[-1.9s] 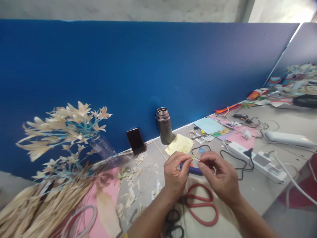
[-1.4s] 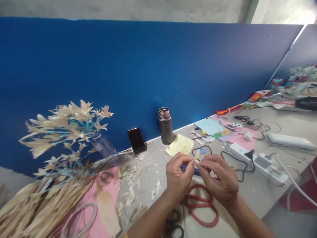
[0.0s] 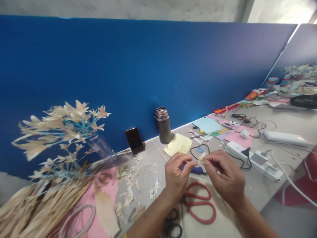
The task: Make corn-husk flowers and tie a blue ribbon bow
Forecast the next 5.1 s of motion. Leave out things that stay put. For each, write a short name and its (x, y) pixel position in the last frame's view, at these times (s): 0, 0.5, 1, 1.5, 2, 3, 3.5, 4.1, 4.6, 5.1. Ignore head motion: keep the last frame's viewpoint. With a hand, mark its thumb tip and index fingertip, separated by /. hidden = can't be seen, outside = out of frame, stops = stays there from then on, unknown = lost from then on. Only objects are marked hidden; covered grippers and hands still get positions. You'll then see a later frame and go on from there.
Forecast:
small corn-husk flower: (200, 160) (214, 153) (187, 169) (159, 190) (146, 187) (148, 187) (119, 183) (120, 183) (124, 182) (125, 181)
left hand: (195, 160)/(195, 161) (184, 153)/(186, 158) (178, 172)/(180, 173) (161, 193)/(162, 194) (147, 190)/(148, 193) (149, 191)/(149, 191) (120, 185)/(122, 185) (122, 186)/(125, 190) (125, 187)/(127, 190) (127, 187)/(129, 188)
right hand: (206, 159)/(204, 163) (218, 154)/(217, 156) (194, 169)/(191, 173) (164, 182)/(160, 189) (153, 189)/(152, 195) (157, 184)/(159, 190) (162, 169)/(164, 173) (144, 160)/(144, 156) (143, 164)/(143, 159) (143, 161)/(144, 163)

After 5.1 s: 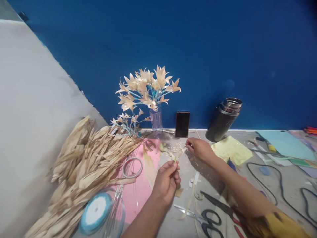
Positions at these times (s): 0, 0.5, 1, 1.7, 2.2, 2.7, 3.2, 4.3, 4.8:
small corn-husk flower: (175, 157) (197, 169) (203, 174) (201, 175) (202, 173) (215, 144) (215, 145) (219, 147) (218, 146)
small corn-husk petal: (187, 146) (202, 168) (206, 173) (204, 177) (203, 176) hidden hidden hidden hidden
blue hot glue gun: (232, 165) (232, 165) (232, 165) (232, 165) (232, 165) (239, 178) (258, 174) hidden hidden
left hand: (179, 164)/(176, 165) (200, 174)/(194, 174) (205, 176)/(202, 177) (204, 177)/(198, 176) (206, 172)/(201, 171) (218, 143)/(214, 144) (217, 146)/(214, 146) (223, 150)/(217, 148) (222, 148)/(215, 147)
right hand: (187, 146)/(187, 148) (208, 175)/(201, 172) (208, 175)/(205, 175) (207, 174)/(204, 179) (205, 179)/(204, 184) (250, 187)/(239, 174) (258, 181)/(252, 171) unknown

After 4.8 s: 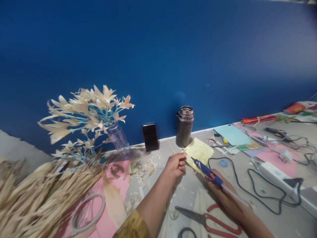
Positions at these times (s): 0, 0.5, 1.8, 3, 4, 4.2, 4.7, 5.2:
small corn-husk flower: (186, 153) (185, 153) (200, 158) (204, 159) (201, 161) (201, 161) (200, 159) (199, 159)
left hand: (188, 154)/(184, 154) (188, 153)/(183, 154) (201, 158)/(199, 157) (201, 163)/(200, 161) (196, 159)/(200, 162) (196, 159)/(201, 162) (198, 159)/(196, 154) (197, 157)/(195, 155)

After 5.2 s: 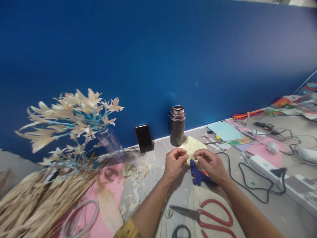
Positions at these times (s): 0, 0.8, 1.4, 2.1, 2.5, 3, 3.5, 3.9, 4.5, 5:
left hand: (189, 156)/(187, 154) (189, 159)/(192, 158) (189, 155)/(187, 157) (192, 159)/(189, 158) (193, 160)/(189, 159) (194, 160)/(190, 158) (193, 160)/(191, 160) (191, 158)/(186, 158) (191, 160)/(186, 158) (192, 159)/(189, 159)
right hand: (197, 156)/(195, 157) (196, 159)/(195, 161) (195, 157)/(193, 154) (194, 156)/(197, 164) (194, 157)/(197, 165) (196, 157)/(198, 164) (194, 156)/(197, 164) (195, 154)/(196, 163) (193, 160)/(190, 160) (193, 159)/(191, 161)

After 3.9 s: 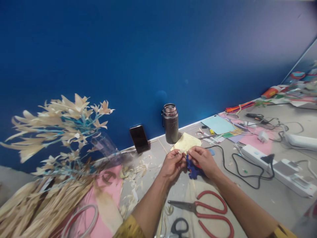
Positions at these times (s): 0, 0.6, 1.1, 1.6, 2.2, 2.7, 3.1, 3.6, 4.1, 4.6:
small corn-husk flower: (185, 153) (185, 155) (185, 155) (186, 155) (187, 156) (189, 158) (188, 158) (186, 153) (184, 155) (181, 164)
left hand: (184, 154)/(181, 154) (185, 156)/(180, 155) (185, 155)/(183, 155) (185, 156)/(183, 156) (187, 157)/(184, 158) (188, 159)/(185, 160) (188, 158)/(185, 160) (185, 155)/(182, 156) (184, 154)/(181, 155) (175, 162)/(176, 165)
right hand: (188, 150)/(190, 158) (187, 156)/(184, 156) (187, 155)/(186, 156) (187, 155)/(185, 156) (188, 152)/(191, 160) (188, 154)/(190, 159) (187, 155)/(191, 160) (188, 151)/(187, 152) (187, 154)/(187, 157) (184, 163)/(188, 168)

